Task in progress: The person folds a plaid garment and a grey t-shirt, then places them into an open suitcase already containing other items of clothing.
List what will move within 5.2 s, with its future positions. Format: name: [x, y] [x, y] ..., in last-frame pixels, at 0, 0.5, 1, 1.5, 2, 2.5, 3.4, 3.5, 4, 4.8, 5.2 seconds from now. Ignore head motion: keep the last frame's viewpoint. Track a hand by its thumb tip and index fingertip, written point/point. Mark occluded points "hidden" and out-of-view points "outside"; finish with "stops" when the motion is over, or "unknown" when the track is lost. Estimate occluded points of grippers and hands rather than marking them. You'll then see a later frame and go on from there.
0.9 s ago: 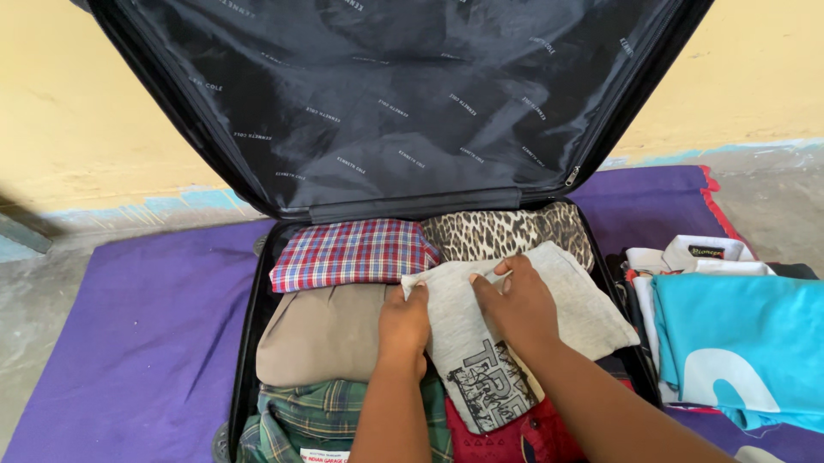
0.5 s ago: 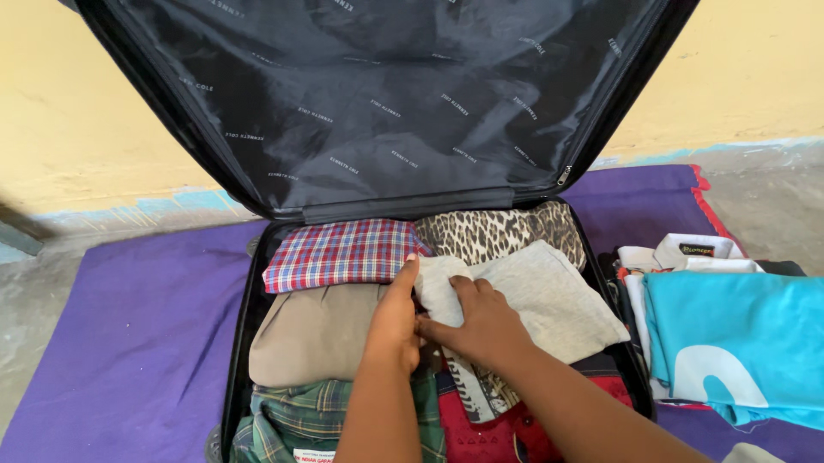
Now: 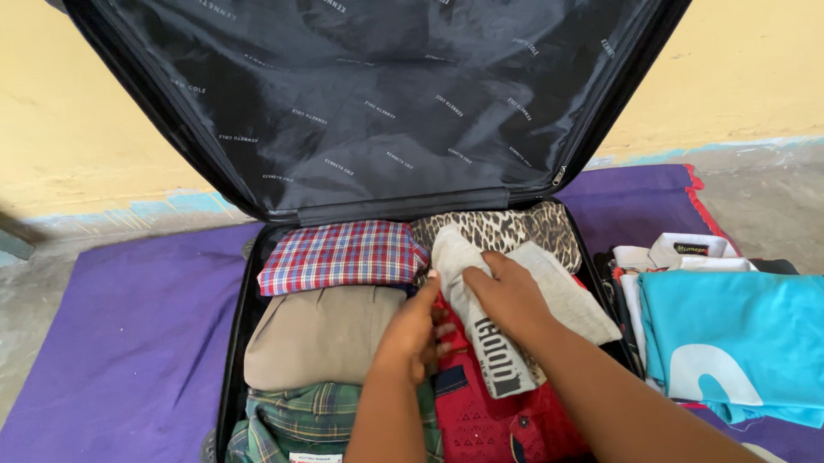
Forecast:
grey printed t-shirt: [502, 319] [463, 314] [459, 320] [468, 323] [469, 325] [451, 323] [449, 326] [455, 331] [470, 344] [472, 330] [468, 298]
left hand: [435, 277]/[440, 292] [409, 265]/[430, 264] [427, 272]/[424, 263] [434, 276]/[426, 251] [361, 242]/[432, 235] [370, 252]/[434, 254] [410, 261]/[432, 257] [443, 263]/[445, 257] [453, 286]/[443, 272] [478, 284]/[472, 259] [408, 244]/[398, 231]
right hand: [469, 274]/[474, 273] [459, 271]/[455, 277] [457, 272]/[449, 273] [461, 276]/[452, 276] [478, 269]/[464, 268] [460, 293]/[451, 280] [468, 301]/[457, 283] [470, 309]/[463, 288] [456, 318]/[459, 267] [478, 360]/[466, 303] [516, 289]/[506, 266]

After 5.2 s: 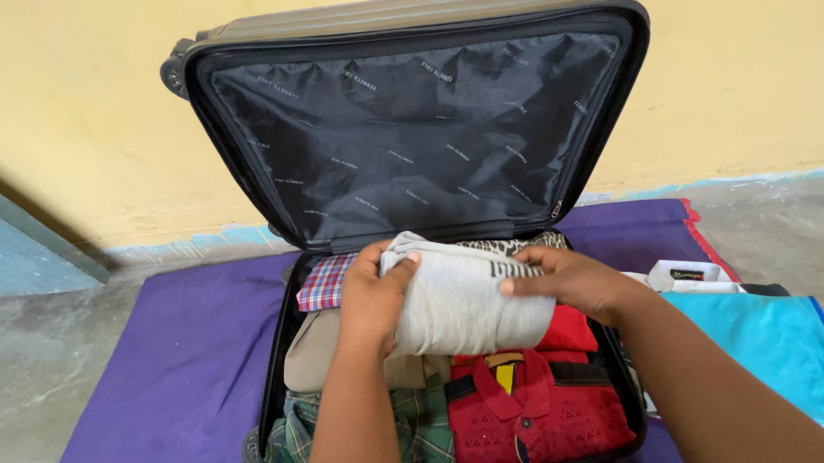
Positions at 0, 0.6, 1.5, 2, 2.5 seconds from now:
grey printed t-shirt: [466, 298] [474, 285] [472, 329] [473, 326] [480, 309]
left hand: [416, 254]/[409, 244] [397, 257]/[401, 255] [419, 325]/[415, 284] [423, 322]/[418, 282] [433, 303]/[417, 277]
right hand: [504, 290]/[500, 276] [527, 249]/[530, 204] [501, 307]/[503, 288] [493, 304]/[498, 275] [515, 282]/[525, 257]

